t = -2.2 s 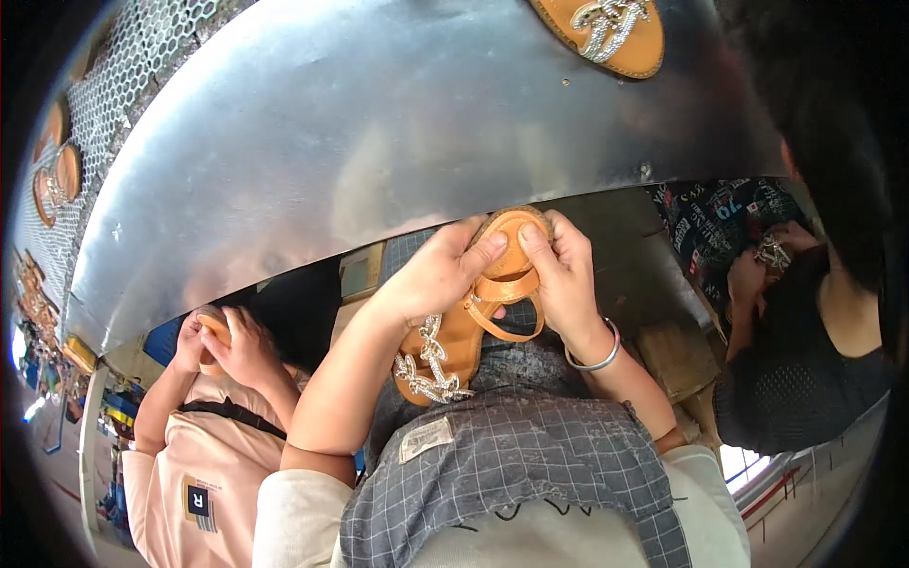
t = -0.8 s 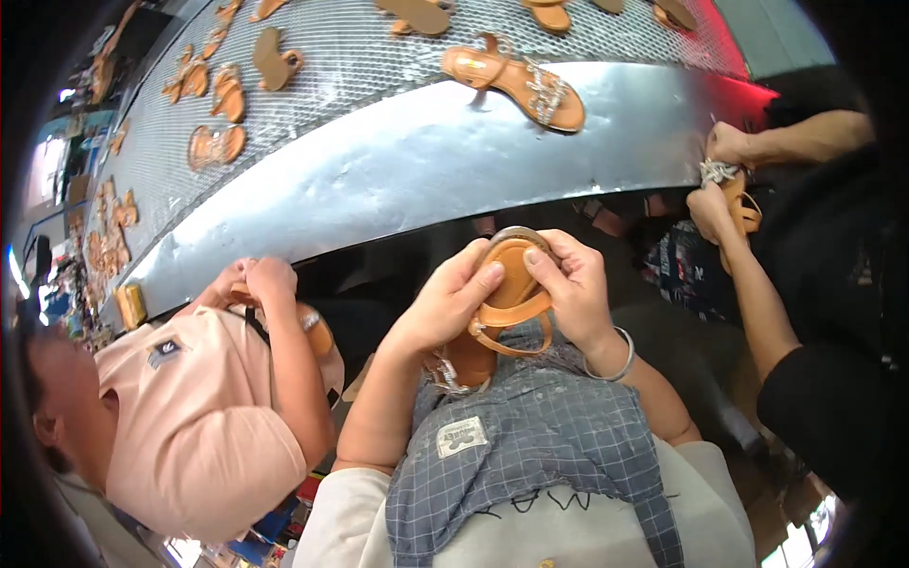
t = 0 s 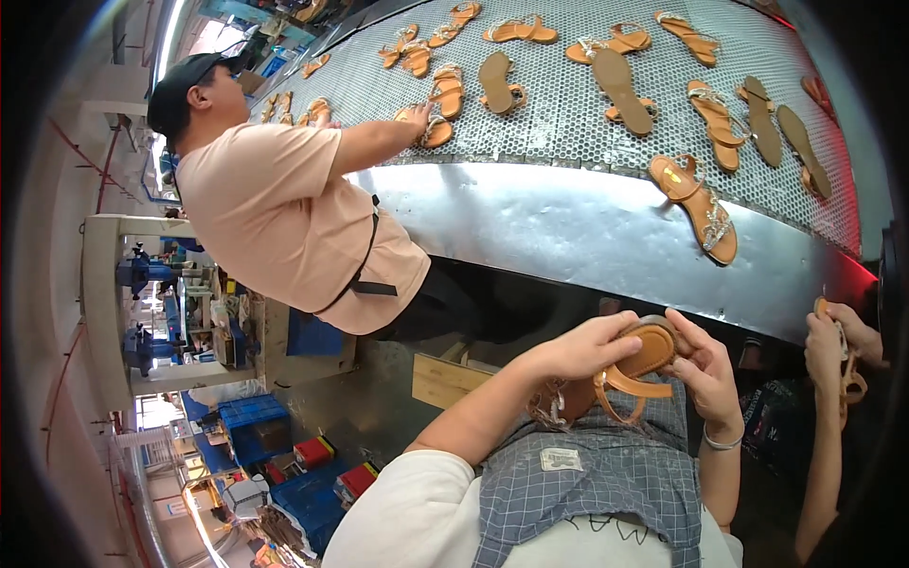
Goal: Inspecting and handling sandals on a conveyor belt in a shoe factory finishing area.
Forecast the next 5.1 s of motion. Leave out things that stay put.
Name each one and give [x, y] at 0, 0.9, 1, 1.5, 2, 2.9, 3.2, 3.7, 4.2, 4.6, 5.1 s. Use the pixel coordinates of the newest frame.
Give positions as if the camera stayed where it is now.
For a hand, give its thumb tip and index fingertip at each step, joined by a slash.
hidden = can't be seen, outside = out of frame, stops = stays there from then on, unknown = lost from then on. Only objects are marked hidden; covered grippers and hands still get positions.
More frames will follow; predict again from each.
tan sandal with silver butterfly straps: [604, 372] [650, 392] [651, 388] [649, 264] [615, 192] [649, 343] [653, 331] [667, 330] [679, 367] [661, 395] [649, 416]
left hand: [640, 345]/[641, 339] [658, 341]/[665, 337] [659, 337]/[665, 332] [656, 244]/[663, 257] [626, 192]/[634, 211] [646, 315]/[650, 320] [647, 314]/[650, 318] [652, 311]/[655, 307] [664, 336]/[670, 313] [650, 354]/[658, 329] [673, 357]/[680, 360]
right hand: [676, 360]/[670, 314] [697, 358]/[688, 328] [701, 349]/[688, 323] [702, 251]/[683, 240] [647, 205]/[644, 199] [652, 337]/[646, 341] [653, 331]/[648, 335] [659, 330]/[653, 332] [669, 362]/[663, 360] [661, 379]/[658, 378] [677, 384]/[670, 384]

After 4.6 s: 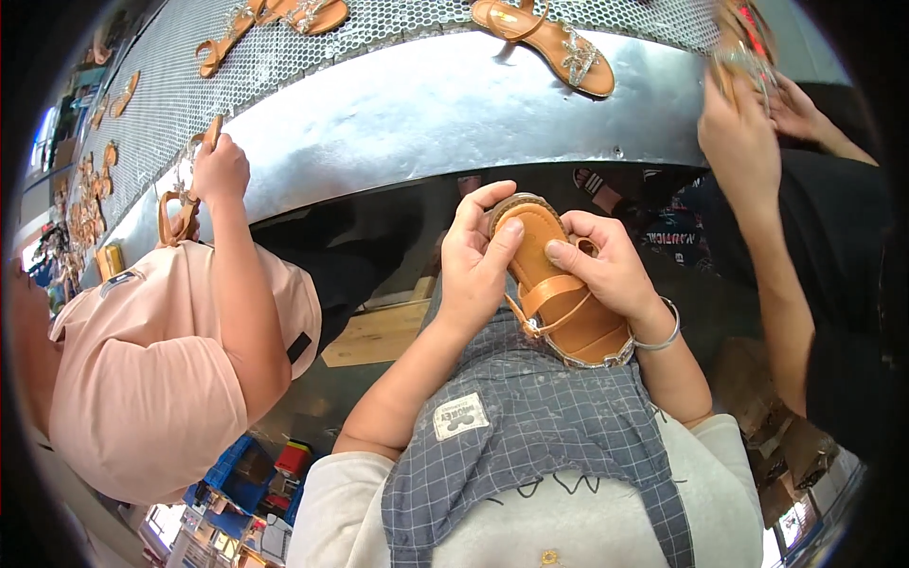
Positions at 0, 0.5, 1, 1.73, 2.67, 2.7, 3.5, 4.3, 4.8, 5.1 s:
tan sandal with silver butterfly straps: [557, 284] [557, 289] [537, 276] [517, 244] [500, 191] [499, 198] [219, 97] [152, 101] stops
tan sandal with silver butterfly straps: [548, 43] [548, 43] [548, 43] [548, 43] [548, 43] [548, 43] [548, 43] [548, 43] [596, 93] [609, 123]
tan sandal with silver butterfly straps: outside outside outside outside outside outside outside [265, 6] outside [332, 29]
tan sandal with silver butterfly straps: [305, 13] [305, 13] [305, 13] [305, 13] [305, 13] [305, 13] [305, 13] [305, 13] outside [305, 67]
left hand: [521, 225]/[519, 188] [558, 209]/[568, 210] [551, 198]/[560, 210] [475, 168]/[501, 146] [383, 127]/[387, 110] [390, 136]/[393, 114] [206, 106]/[215, 100] [257, 31]/[255, 23] [347, 8]/outside [288, 51]/[284, 37]
right hand: [550, 248]/[547, 248] [576, 237]/[566, 240] [563, 224]/[551, 225] [620, 278]/[560, 247] [649, 244]/[610, 216] [655, 238]/[616, 212] [524, 107]/[512, 115] [523, 87]/[531, 60] [617, 126]/[631, 104] [624, 150]/[638, 138]

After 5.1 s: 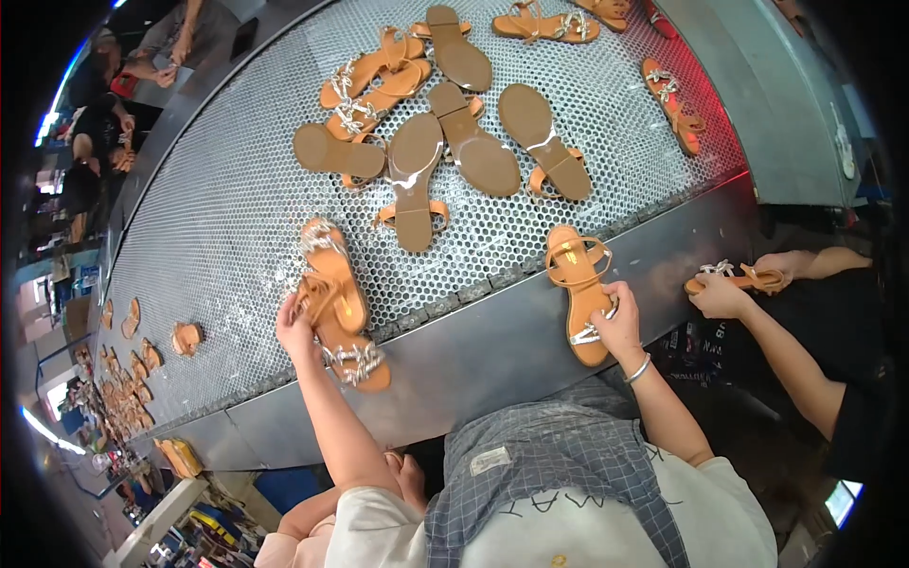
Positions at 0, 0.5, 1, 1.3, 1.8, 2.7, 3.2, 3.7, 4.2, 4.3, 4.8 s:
tan sandal with silver butterfly straps: [582, 294] [626, 360] [647, 429] [628, 432] [616, 431] [607, 410] [618, 412] stops
tan sandal with silver butterfly straps: [331, 273] [449, 339] [482, 343] stops
tan sandal with silver butterfly straps: [345, 348] [428, 387] [452, 385] stops
left hand: [309, 310]/[295, 293] [400, 358]/[388, 335] [617, 415]/[611, 390] [573, 427]/[571, 412] [550, 435]/[549, 421] [578, 435]/[570, 425] [588, 436]/[581, 433] [591, 440]/[581, 432] [587, 448]/[575, 437] [583, 447]/[572, 436] [579, 440]/[575, 431]
right hand: [600, 312]/[608, 295] [647, 378]/[641, 354] [673, 435]/[674, 418] [695, 424]/[675, 399] [681, 420]/[661, 405] [633, 375]/[625, 373] [640, 382]/[635, 379] [649, 381]/[642, 377] [660, 383]/[649, 382] [670, 377]/[652, 379] [680, 376]/[667, 381]

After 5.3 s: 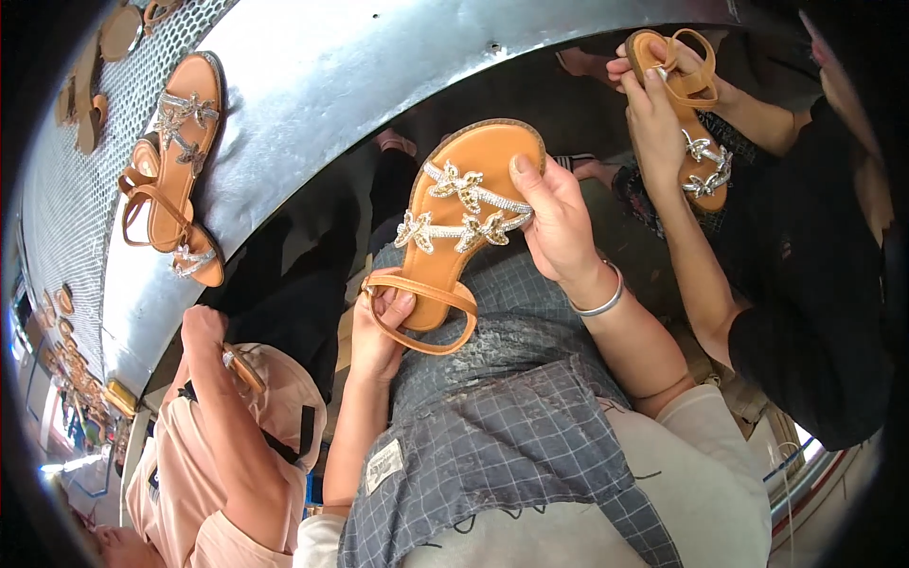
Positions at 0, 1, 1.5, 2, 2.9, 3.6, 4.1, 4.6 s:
tan sandal with silver butterfly straps: [454, 227] [419, 198] [417, 190] [425, 213] [426, 252] [430, 258] [462, 247] [499, 208]
left hand: [410, 295]/[400, 270] [452, 229]/[456, 221] [439, 222]/[433, 208] [448, 255]/[445, 207] [423, 207]/[440, 202] [425, 213]/[450, 205] [455, 194]/[480, 188] [417, 258]/[443, 217]
right hand: [521, 157]/[490, 150] [441, 136]/[430, 139] [445, 136]/[436, 134] [484, 161]/[473, 150] [476, 177]/[471, 176] [479, 178]/[469, 181] [509, 171]/[494, 173] [610, 140]/[589, 134]

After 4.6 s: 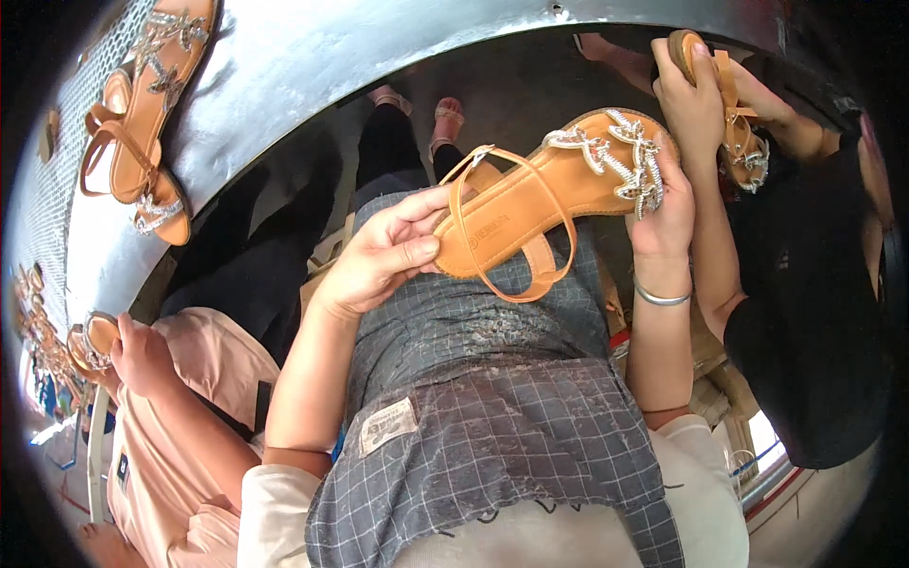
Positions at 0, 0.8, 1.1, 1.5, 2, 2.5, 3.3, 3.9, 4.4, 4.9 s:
tan sandal with silver butterfly straps: [547, 192] [529, 165] [504, 145] [496, 144] [495, 128] outside hidden hidden hidden hidden
tan sandal with silver butterfly straps: [156, 92] [156, 92] [156, 92] [156, 92] [156, 92] [156, 92] [156, 92] [174, 60] [400, 61] [495, 169]
left hand: [436, 240]/[463, 191] [435, 245]/[436, 172] [433, 183]/[428, 151] [433, 173]/[429, 145] [424, 171]/[428, 145] [511, 39]/[505, 24] unknown
right hand: [658, 139]/[635, 128] [645, 147]/[625, 129] [647, 151]/[635, 128] [640, 129]/[627, 123] [637, 116]/[621, 121] [604, 108]/[579, 81] [494, 133]/[481, 128] [405, 50]/[391, 52] [463, 136]/[451, 75] [537, 196]/[526, 174]

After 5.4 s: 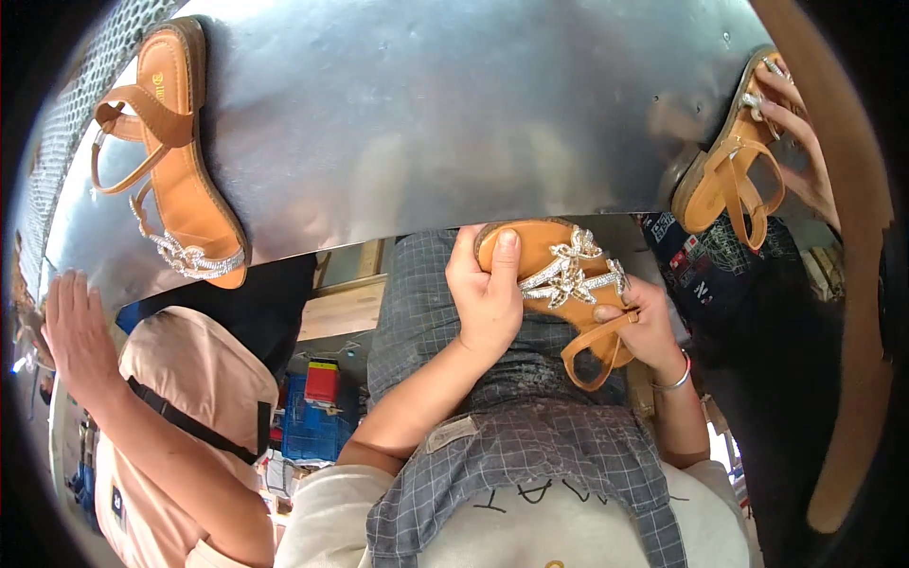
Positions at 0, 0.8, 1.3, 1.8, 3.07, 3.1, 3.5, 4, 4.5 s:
tan sandal with silver butterfly straps: [561, 284] [569, 281] [588, 260] [586, 290] [553, 244] [553, 246] [526, 276] [568, 287] [563, 288]
left hand: [510, 233]/[506, 228] [549, 218]/[553, 203] [563, 186]/[564, 180] [549, 238]/[549, 208] [511, 212]/[502, 200] [507, 219]/[500, 204] [390, 287]/[395, 259] [467, 349]/[459, 329] [556, 236]/[555, 213]
right hand: [595, 312]/[592, 295] [577, 313]/[574, 298] [596, 298]/[592, 280] [610, 322]/[619, 320] [598, 242]/[615, 248] [604, 249]/[617, 248] [626, 315]/[622, 256] [606, 286]/[599, 224] [563, 259]/[553, 237]

